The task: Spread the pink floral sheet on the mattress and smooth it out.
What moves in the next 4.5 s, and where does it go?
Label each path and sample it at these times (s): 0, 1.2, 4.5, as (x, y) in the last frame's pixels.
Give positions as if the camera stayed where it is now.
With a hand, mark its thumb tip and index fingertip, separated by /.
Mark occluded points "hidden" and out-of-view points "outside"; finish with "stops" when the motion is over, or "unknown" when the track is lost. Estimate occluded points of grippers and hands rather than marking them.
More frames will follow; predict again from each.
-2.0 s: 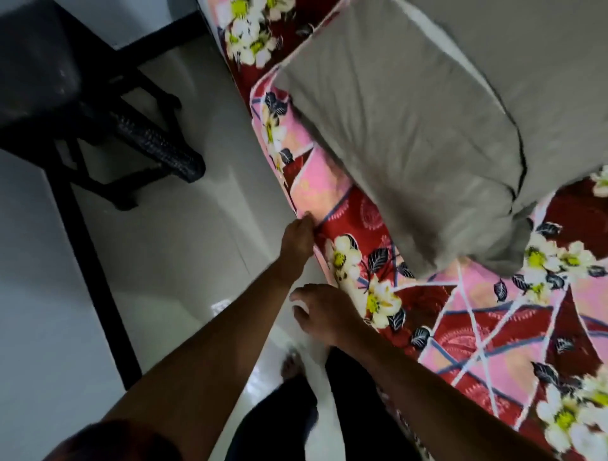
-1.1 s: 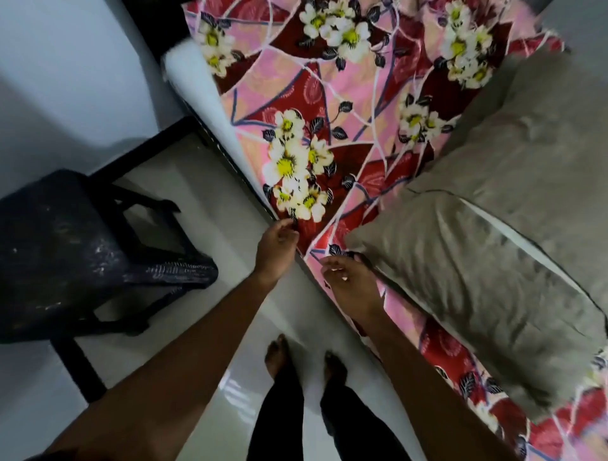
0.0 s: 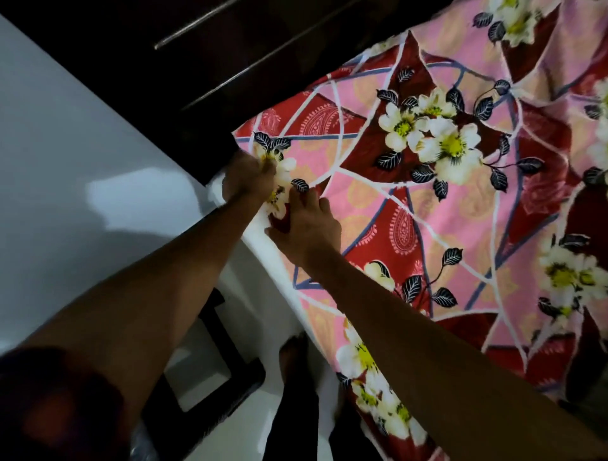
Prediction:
pink floral bedsheet: (447, 219) (411, 222) hidden
left hand: (273, 158)/(252, 163) (188, 202)/(173, 206) unknown
right hand: (271, 227)/(293, 192) (197, 261)/(200, 247) unknown

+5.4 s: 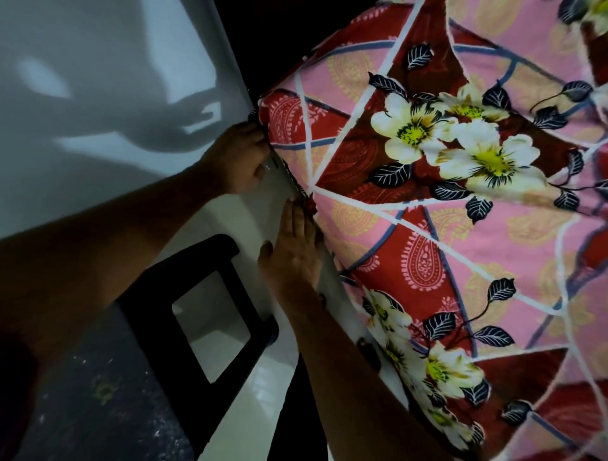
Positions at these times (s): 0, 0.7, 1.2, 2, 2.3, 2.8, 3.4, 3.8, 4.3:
pink floral bedsheet: (475, 238) (479, 252) (552, 219) stops
left hand: (250, 174)/(261, 152) (273, 190)/(273, 176) (332, 229)/(329, 215) outside outside outside outside outside outside
right hand: (269, 242)/(298, 197) (286, 266)/(315, 218) (380, 320)/(368, 288) outside outside outside outside outside outside

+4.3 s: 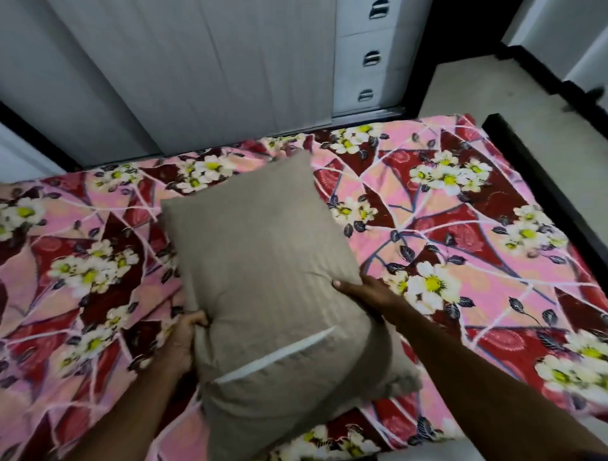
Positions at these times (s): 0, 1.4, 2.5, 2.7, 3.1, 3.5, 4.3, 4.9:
pink floral bedsheet: (380, 257) (380, 257) (504, 270) (510, 272) (511, 277) (511, 265) (487, 249) (506, 244)
stack of two grey-beige pillows: (275, 299) (341, 273) stops
left hand: (212, 324)/(224, 321) (274, 293)/(274, 285) (524, 348)/(513, 315) (536, 351)/(522, 318) (605, 398)/(591, 362) (512, 302)/(499, 285) (519, 248)/(509, 229) (599, 288)/(587, 275)
right hand: (334, 282)/(338, 278) (403, 300)/(397, 290) (534, 344)/(538, 313) (549, 347)/(553, 316) (607, 360)/outside (522, 299)/(508, 283) (533, 230)/(535, 218) (607, 308)/(589, 316)

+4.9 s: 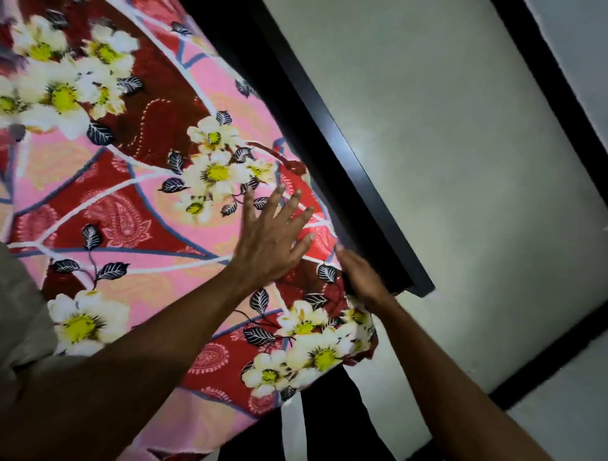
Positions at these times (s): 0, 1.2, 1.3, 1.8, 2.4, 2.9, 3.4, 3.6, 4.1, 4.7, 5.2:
pink floral bedsheet: (161, 219) (221, 198) (223, 198) (229, 212) (247, 232) (248, 232) (254, 234) (253, 230) (237, 230) (161, 233) (118, 223)
left hand: (310, 234)/(308, 209) (324, 250)/(303, 242) (323, 247)/(307, 236) (359, 281)/(332, 274) (380, 313)/(354, 312) (370, 318)/(351, 317) (357, 308)/(349, 309) (358, 307)/(350, 308) (377, 323)/(361, 315) (230, 197)/(230, 170) (213, 217)/(184, 178)
right hand: (332, 247)/(325, 253) (347, 267)/(338, 278) (340, 270)/(325, 288) (373, 289)/(364, 292) (364, 318)/(340, 317) (361, 312)/(351, 316) (373, 332)/(349, 323) (363, 321)/(351, 315) (359, 322)/(350, 320) (270, 233)/(270, 219) (250, 181)/(267, 151)

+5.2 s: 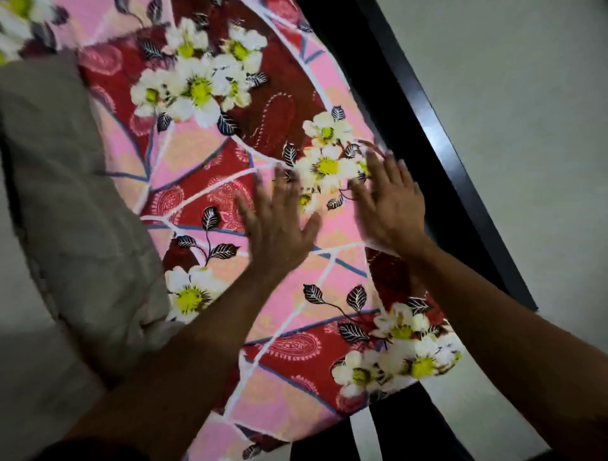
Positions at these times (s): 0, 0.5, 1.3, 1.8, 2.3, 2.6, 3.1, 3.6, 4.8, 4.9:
pink floral bedsheet: (237, 209) (262, 213) (296, 197) (266, 164) (230, 167) (214, 148) (244, 134) (212, 116) (214, 144) (211, 146)
left hand: (316, 211)/(293, 172) (226, 195)/(202, 174) (379, 157)/(353, 147) (228, 89)/(194, 99) (275, 10)/(255, 7) (188, 1)/(152, 10) outside outside outside outside
right hand: (357, 178)/(373, 149) (251, 168)/(244, 140) (392, 112)/(364, 104) (319, 52)/(290, 54) (194, 27)/(168, 24) outside outside outside (47, 2)/(13, 22) outside

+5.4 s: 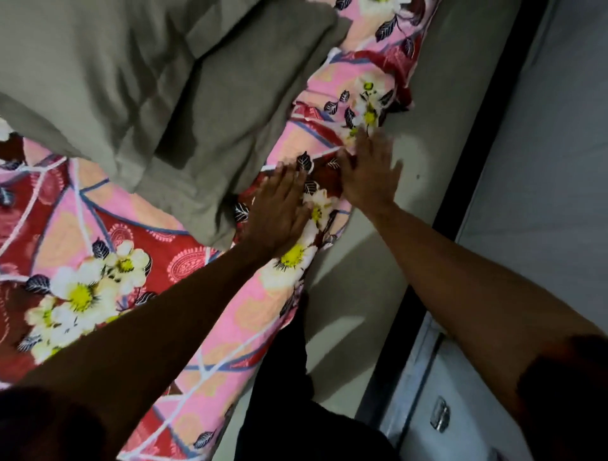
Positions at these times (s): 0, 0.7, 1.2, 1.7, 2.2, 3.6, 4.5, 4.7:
pink floral bedsheet: (190, 266) (268, 10) (268, 10) (268, 10) (268, 10) (245, 18) (263, 15) (256, 21)
stack of two grey-beige pillows: (143, 76) (143, 76) (106, 15) (128, 25) outside outside outside hidden
left hand: (307, 204)/(299, 174) (313, 90)/(308, 84) outside (36, 25)/(61, 38) outside (244, 121)/(224, 93) (369, 36)/(354, 38) (381, 18)/(372, 26)
right hand: (344, 151)/(362, 129) (330, 45)/(333, 34) outside outside outside (265, 91)/(261, 70) outside outside

